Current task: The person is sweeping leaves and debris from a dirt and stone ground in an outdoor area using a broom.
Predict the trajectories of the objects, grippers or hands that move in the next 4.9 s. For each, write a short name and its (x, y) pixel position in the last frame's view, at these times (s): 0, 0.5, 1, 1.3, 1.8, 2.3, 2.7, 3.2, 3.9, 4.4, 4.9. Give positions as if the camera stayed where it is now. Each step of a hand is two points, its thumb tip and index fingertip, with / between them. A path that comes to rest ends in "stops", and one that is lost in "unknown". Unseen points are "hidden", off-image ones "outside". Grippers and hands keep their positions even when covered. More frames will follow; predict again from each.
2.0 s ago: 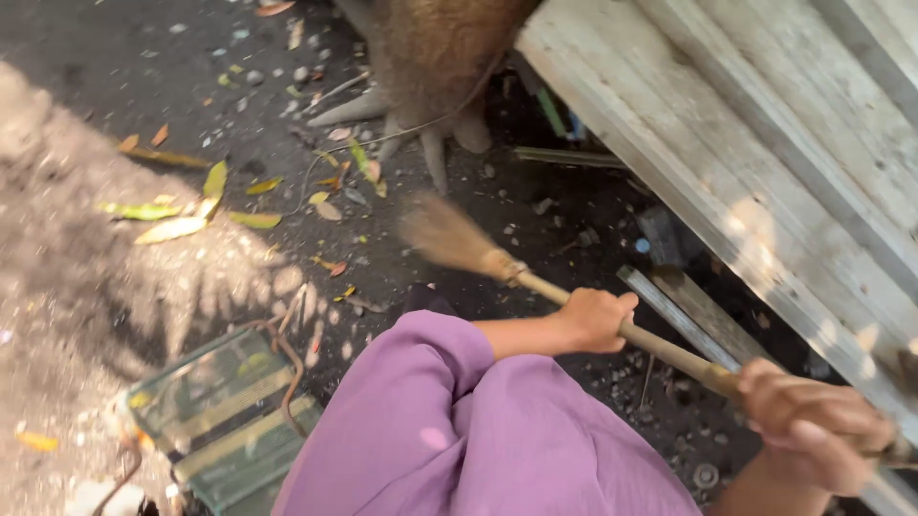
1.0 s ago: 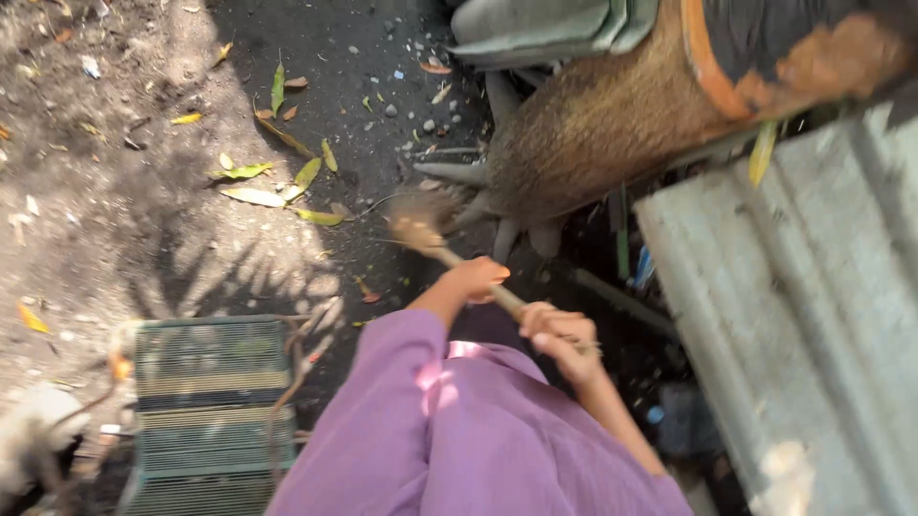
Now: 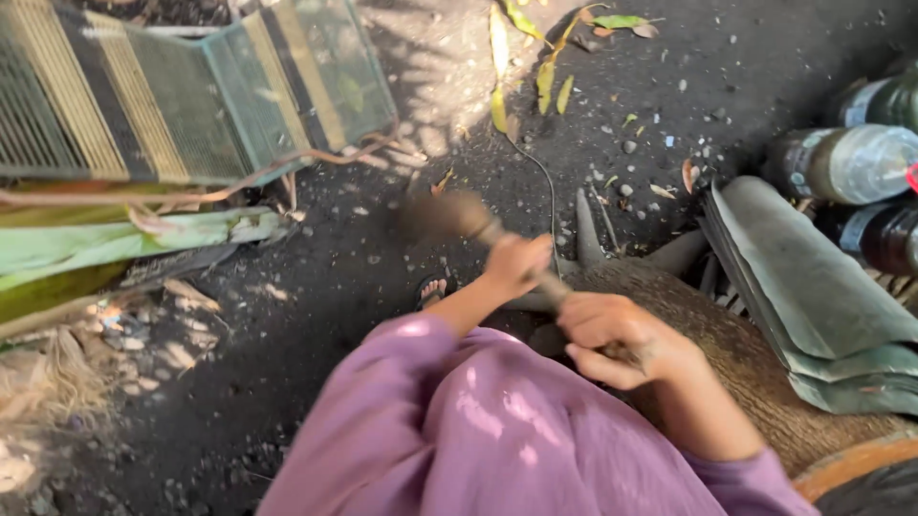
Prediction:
stick broom with wooden handle: (495, 238) (511, 230) (629, 45) outside outside (692, 48) outside (757, 63) (870, 176) (888, 46) outside
bunch of yellow-green leaves: (531, 57) (531, 57) (531, 57) (531, 57) (531, 57) (531, 57) outside hidden hidden hidden hidden
left hand: (541, 278)/(545, 253) (580, 269)/(573, 252) (637, 120)/(626, 120) (590, 66)/(589, 44) outside (649, 140)/(665, 145) (574, 11)/(582, 16) (671, 123)/(680, 120) (769, 222)/(784, 230) (805, 153)/(817, 150) (888, 36)/(890, 43)
right hand: (570, 354)/(601, 356) (657, 358)/(696, 356) (623, 229)/(651, 223) outside outside (735, 78)/(740, 103) outside (727, 38)/(734, 47) (913, 197)/outside outside outside

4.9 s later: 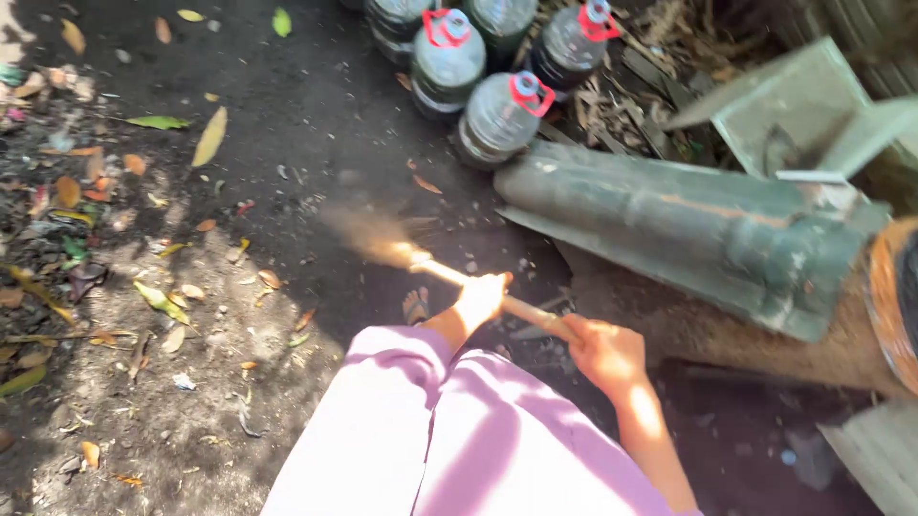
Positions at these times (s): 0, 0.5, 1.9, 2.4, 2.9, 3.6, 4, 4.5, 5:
stick broom with wooden handle: (448, 274) (462, 181) outside outside outside outside outside outside outside
long green leaf: (158, 123) (158, 123) (158, 123) (158, 123) (158, 123) outside (28, 162) stops
left hand: (513, 300)/(512, 286) (529, 217)/(525, 206) outside outside outside outside outside outside outside
right hand: (578, 335)/(574, 319) (549, 239)/(533, 226) outside outside outside outside outside outside outside

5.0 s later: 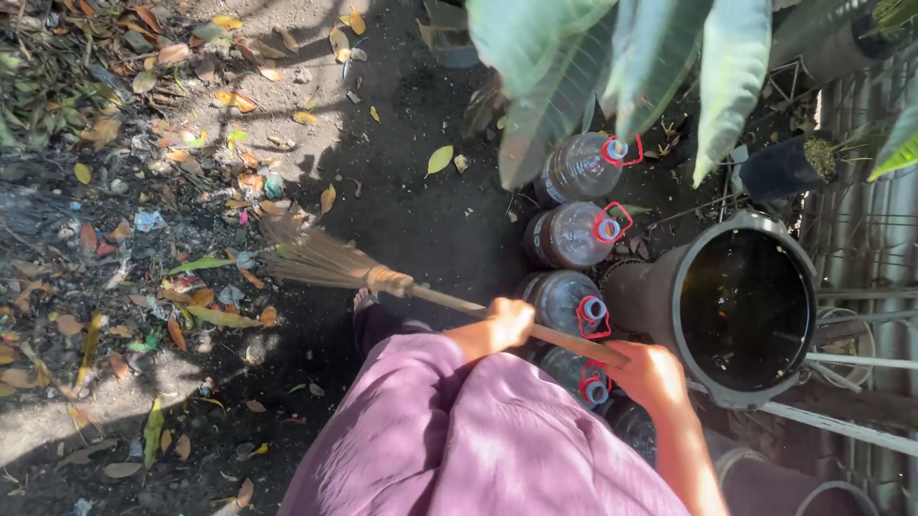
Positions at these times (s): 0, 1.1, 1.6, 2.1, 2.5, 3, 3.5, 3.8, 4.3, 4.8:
stick broom with wooden handle: (438, 298) (365, 205) (189, 231) (120, 355) (198, 385) (49, 482) outside outside outside outside
left hand: (526, 328)/(524, 320) (439, 235)/(438, 227) (314, 230)/(318, 235) (255, 272)/(249, 266) (259, 311)/(257, 319) (161, 375)/(155, 383) outside outside outside outside
right hand: (607, 372)/(607, 344) (467, 250)/(473, 229) (343, 240)/(340, 220) (79, 206)/(110, 223) (219, 356)/(214, 336) outside outside outside outside outside

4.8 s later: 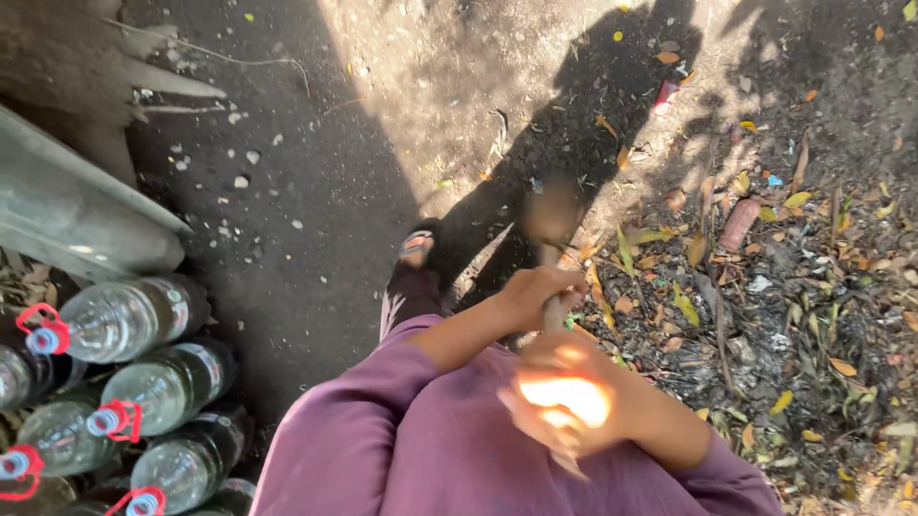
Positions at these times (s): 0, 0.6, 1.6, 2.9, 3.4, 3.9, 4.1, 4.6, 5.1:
stick broom with wooden handle: (551, 261) (517, 116) outside outside outside outside outside outside outside
left hand: (573, 308)/(583, 298) (520, 180)/(529, 173) (608, 46)/(616, 39) outside outside outside outside outside outside
right hand: (515, 403)/(534, 406) (446, 204)/(461, 178) outside outside outside outside outside outside outside

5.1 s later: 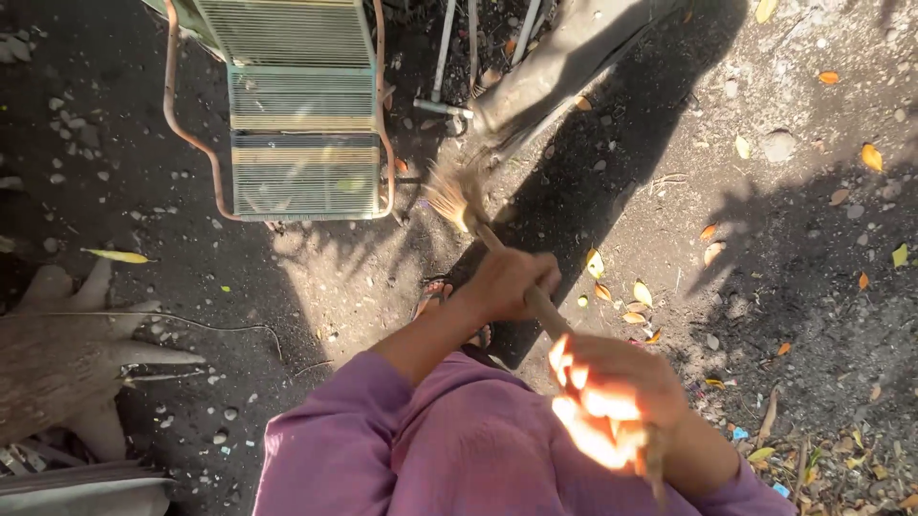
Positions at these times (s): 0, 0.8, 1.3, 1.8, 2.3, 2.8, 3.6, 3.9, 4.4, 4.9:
stick broom with wooden handle: (491, 241) (434, 232) (538, 316) (468, 227) (431, 192) outside outside outside outside outside
green striped chair with metal frame: (301, 86) (301, 86) (301, 86) (301, 86) (301, 86) (301, 86) outside outside outside (103, 184)
left hand: (548, 290)/(539, 281) (498, 282)/(495, 274) (571, 355)/(576, 349) (504, 289)/(512, 272) (496, 242)/(509, 222) (394, 18)/outside outside outside outside (172, 232)/(179, 239)
right hand: (551, 376)/(590, 394) (496, 362)/(514, 366) (493, 407)/(523, 424) (461, 297)/(476, 317) (429, 235)/(439, 251) outside outside outside outside outside

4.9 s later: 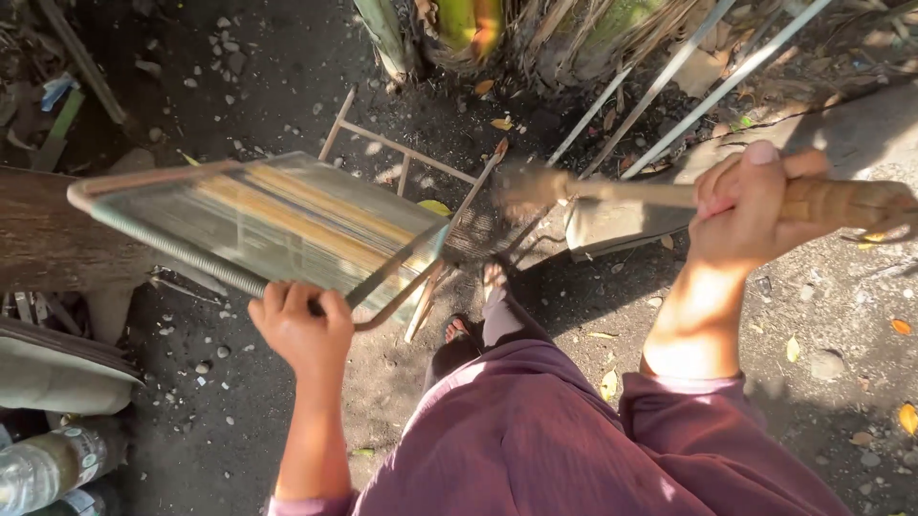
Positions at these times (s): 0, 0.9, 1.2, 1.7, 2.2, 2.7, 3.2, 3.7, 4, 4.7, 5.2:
stick broom with wooden handle: (638, 192) (592, 81) (569, 35) (610, 109) (612, 102) (614, 136) (636, 176) (642, 186) (617, 225) (613, 310) (480, 269)
green striped chair with metal frame: (294, 229) (296, 232) (278, 265) (277, 270) (273, 262) (276, 263) (279, 254) (278, 259) (274, 283) (243, 311) (260, 346)
left hand: (324, 291)/(326, 297) (374, 258)/(369, 255) (335, 301)/(334, 299) (323, 321)/(322, 317) (316, 320)/(317, 317) (318, 320)/(318, 320) (324, 309)/(324, 308) (322, 314)/(323, 312) (284, 369)/(290, 363) (190, 464)/(184, 465) (194, 452)/(190, 445)
right hand: (755, 157)/(806, 138) outside (679, 23)/(664, 56) (702, 54)/(702, 74) (737, 30)/(773, 12) (745, 38)/(774, 32) (786, 113)/(842, 127) (793, 178)/(760, 202) (725, 239)/(719, 266) (776, 351)/(767, 366) (608, 285)/(613, 295)

